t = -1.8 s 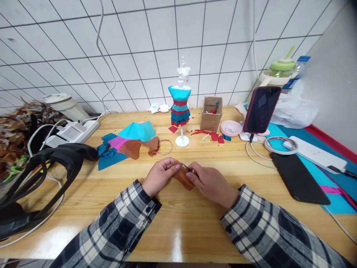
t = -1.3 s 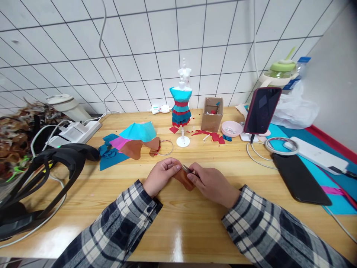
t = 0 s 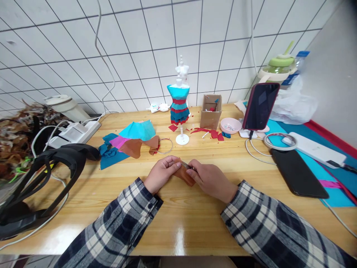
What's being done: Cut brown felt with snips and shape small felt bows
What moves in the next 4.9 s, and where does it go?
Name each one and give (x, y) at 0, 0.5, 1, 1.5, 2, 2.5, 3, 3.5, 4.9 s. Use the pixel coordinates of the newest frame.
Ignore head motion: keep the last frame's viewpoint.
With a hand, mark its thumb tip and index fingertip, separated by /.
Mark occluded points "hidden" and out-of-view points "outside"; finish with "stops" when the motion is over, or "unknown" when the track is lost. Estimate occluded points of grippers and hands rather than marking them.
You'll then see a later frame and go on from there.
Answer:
black thread snips: (189, 166) (188, 166) (188, 167) (189, 167) (189, 166) (189, 166) (189, 167) (189, 167) (196, 153)
right hand: (188, 170)/(191, 171) (189, 170)/(191, 171) (188, 170)/(191, 171) (188, 171)/(190, 171) (189, 170)/(192, 172) (189, 170)/(192, 172) (188, 172)/(191, 172) (189, 171)/(192, 172) (195, 159)/(192, 159)

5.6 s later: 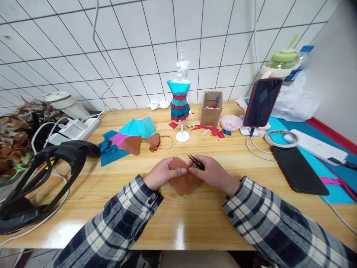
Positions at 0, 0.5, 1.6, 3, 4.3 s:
black thread snips: (197, 163) (189, 162) (190, 165) stops
right hand: (190, 170)/(190, 169) (192, 163)/(190, 166) (189, 169)/(191, 170) stops

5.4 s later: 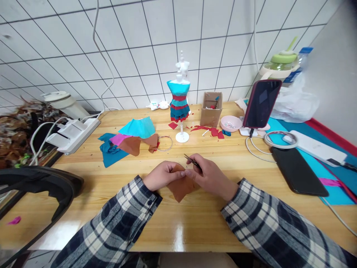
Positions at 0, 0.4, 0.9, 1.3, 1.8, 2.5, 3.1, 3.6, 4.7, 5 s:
left hand: (188, 173)/(188, 177) (185, 166)/(186, 167) (186, 167)/(185, 170) (186, 167)/(186, 172) stops

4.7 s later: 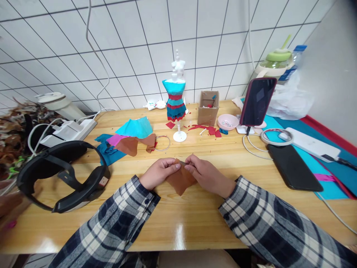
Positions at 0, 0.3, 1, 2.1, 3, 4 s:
left hand: (183, 166)/(182, 172) (183, 166)/(182, 172) (182, 163)/(181, 168) (184, 164)/(183, 170) (180, 161)/(181, 165) (182, 163)/(181, 165)

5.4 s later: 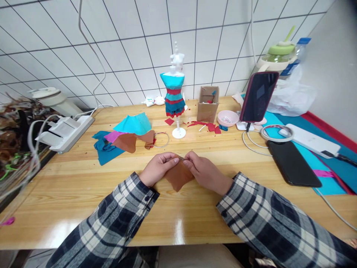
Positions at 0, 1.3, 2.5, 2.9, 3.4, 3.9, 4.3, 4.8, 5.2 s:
brown felt piece: (179, 174) (179, 175) (179, 179) (180, 178) (174, 168) (174, 170) (173, 171) stops
black thread snips: (184, 159) (184, 160) (184, 161) (185, 159) (200, 150) (201, 150) (204, 154) (215, 152) (215, 152)
left hand: (182, 160)/(181, 163) (182, 159)/(181, 163) (184, 165)/(182, 169) (183, 163)/(183, 167) (174, 154)/(172, 146) (173, 156)/(173, 149) (166, 160)/(173, 157) (167, 162)/(173, 164) (167, 164)/(172, 166)
right hand: (185, 162)/(186, 164) (185, 162)/(186, 164) (184, 164)/(185, 166) (186, 160)/(186, 162) (201, 152)/(198, 148) (198, 154)/(195, 144) (197, 152)/(196, 149) (191, 156)/(190, 157) (182, 152)/(180, 151)

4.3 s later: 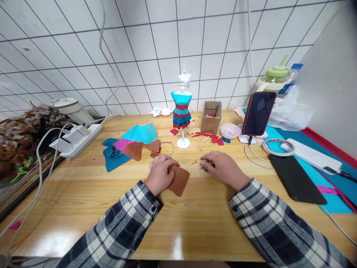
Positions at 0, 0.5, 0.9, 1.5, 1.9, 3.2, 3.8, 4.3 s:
brown felt piece: (178, 180) (179, 182) (180, 182) (169, 189) (176, 178) (178, 177) (185, 177) (192, 171)
black thread snips: (209, 165) (219, 163) (219, 163) (219, 163) (219, 163) (219, 163) (219, 163) hidden
thin white tape ring: (166, 149) (166, 149) (166, 149) (166, 149) (166, 149) (171, 150) (181, 157) (187, 169)
left hand: (171, 169)/(178, 167) (172, 171)/(178, 173) (172, 173)/(177, 175) (163, 177)/(170, 180) (174, 187)/(180, 178) (168, 157)/(169, 158) (180, 169)/(184, 168) (186, 181)/(190, 178)
right hand: (201, 162)/(200, 159) (195, 166)/(194, 167) (187, 161)/(185, 161) (188, 173)/(185, 172) (190, 161)/(189, 164) (184, 182)/(181, 176) (192, 175)/(189, 171) (198, 165)/(192, 160)

